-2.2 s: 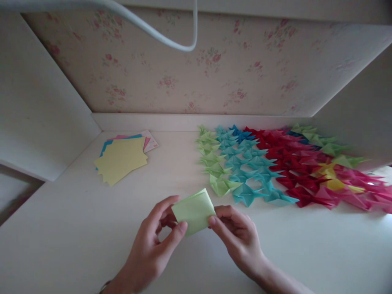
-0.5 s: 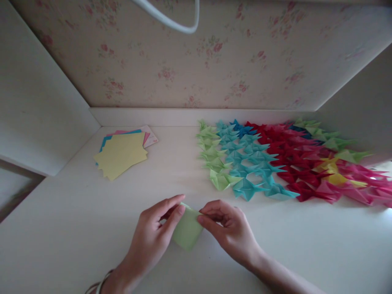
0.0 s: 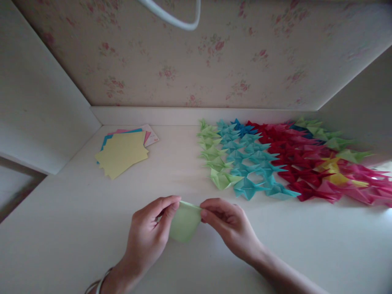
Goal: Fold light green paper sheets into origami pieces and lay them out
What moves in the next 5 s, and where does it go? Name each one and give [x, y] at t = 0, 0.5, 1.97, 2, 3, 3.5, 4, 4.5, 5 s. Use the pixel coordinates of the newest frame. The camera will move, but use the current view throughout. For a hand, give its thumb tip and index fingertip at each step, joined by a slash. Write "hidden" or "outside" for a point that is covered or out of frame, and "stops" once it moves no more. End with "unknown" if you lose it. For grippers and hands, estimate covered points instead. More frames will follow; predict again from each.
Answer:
light green folded paper: [184, 221] [187, 222] [185, 235] [184, 234] [185, 229] [199, 224] [189, 208] [186, 193] [188, 193]
left hand: [176, 204]/[181, 200] [178, 201]/[181, 199] [181, 205]/[182, 211] [180, 205]/[182, 210] [177, 200]/[179, 206] [181, 210]/[185, 196] [183, 200]/[178, 221] [180, 201]/[183, 215] [185, 207]/[189, 219]
right hand: [201, 213]/[198, 212] [204, 208]/[201, 211] [195, 221]/[195, 235] [195, 222]/[195, 236] [199, 211]/[200, 231] [208, 197]/[208, 213] [223, 206]/[213, 195] [204, 222]/[201, 217] [209, 213]/[205, 214]

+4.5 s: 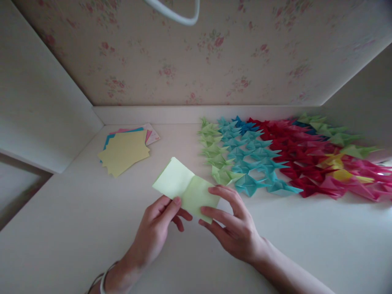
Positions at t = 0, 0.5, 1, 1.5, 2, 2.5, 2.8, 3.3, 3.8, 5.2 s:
light green folded paper: [187, 189] [189, 190] [190, 190] [201, 187] [191, 186] [193, 185] [193, 186] [191, 188] [188, 192] [198, 205]
left hand: [181, 198]/[185, 211] [186, 203]/[190, 216] [189, 203]/[191, 212] [190, 212]/[193, 205] [190, 209]/[194, 207] [189, 209]/[188, 204] [190, 204]/[174, 180] [190, 204]/[187, 197] [193, 204]/[195, 214] [195, 214]/[200, 225]
right hand: [205, 218]/[202, 212] [210, 209]/[206, 210] [212, 199]/[210, 208] [211, 204]/[210, 211] [214, 205]/[212, 209] [212, 201]/[211, 210] [211, 200]/[213, 204] [210, 198]/[215, 195] [208, 201]/[212, 198] [196, 214]/[200, 199]

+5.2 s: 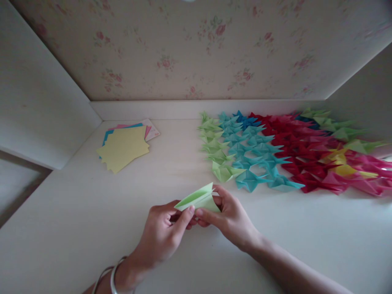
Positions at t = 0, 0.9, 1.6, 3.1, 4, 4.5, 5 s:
light green folded paper: [198, 200] [184, 200] [192, 193] [198, 191] [199, 190] [198, 192] [196, 198]
left hand: [195, 209]/[200, 220] [179, 199]/[182, 186] [179, 192]/[177, 177] [191, 204]/[189, 190] [193, 204]/[197, 207] [194, 205]/[195, 214] [194, 207]/[194, 219]
right hand: [196, 210]/[200, 194] [208, 197]/[207, 183] [206, 216]/[200, 214] [209, 197]/[205, 198] [211, 193]/[206, 195] [210, 197]/[206, 200] [207, 202]/[205, 201]

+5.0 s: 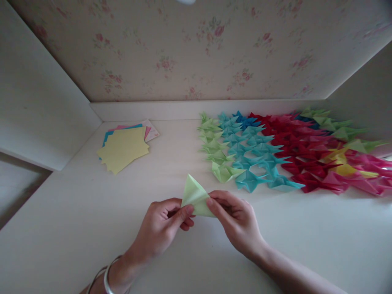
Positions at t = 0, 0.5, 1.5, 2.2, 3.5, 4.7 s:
light green folded paper: [195, 198] [200, 200] [213, 224] [209, 218] [204, 221] [208, 206]
left hand: [194, 208]/[194, 220] [196, 210]/[196, 221] [203, 214]/[201, 233] [199, 210]/[196, 230] [208, 228]/[208, 210] [206, 227]/[205, 205]
right hand: [207, 203]/[204, 201] [195, 212]/[200, 196] [202, 215]/[199, 199] [224, 180]/[220, 184] [200, 212]/[200, 191] [207, 208]/[208, 183]

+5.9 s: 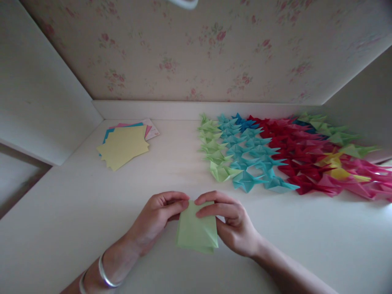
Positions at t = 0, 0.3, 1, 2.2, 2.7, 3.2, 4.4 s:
light green folded paper: [197, 227] [194, 224] [196, 201] [198, 219] [196, 222] [192, 214] [191, 208]
left hand: [192, 202]/[190, 199] [193, 200]/[191, 197] [193, 219]/[193, 192] [194, 237]/[201, 201] [194, 221]/[204, 207] [191, 215]/[197, 205] [190, 219]/[198, 209]
right hand: [209, 214]/[193, 219] [212, 216]/[189, 216] [212, 200]/[202, 192] [207, 224]/[201, 209] [206, 223]/[199, 215] [204, 223]/[201, 213] [206, 212]/[201, 208]

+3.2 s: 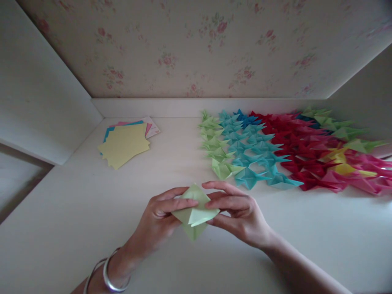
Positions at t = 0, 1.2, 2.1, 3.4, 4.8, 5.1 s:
light green folded paper: [195, 212] [193, 206] [202, 198] [195, 206] [196, 207] [194, 214]
left hand: [193, 212]/[200, 203] [192, 216]/[201, 206] [191, 206]/[201, 202] [197, 210]/[205, 207] [192, 200]/[194, 200] [192, 199]/[192, 200]
right hand: [207, 220]/[204, 210] [209, 209]/[204, 205] [216, 190]/[214, 196] [207, 203]/[203, 206] [205, 200]/[204, 206] [202, 203]/[201, 209]

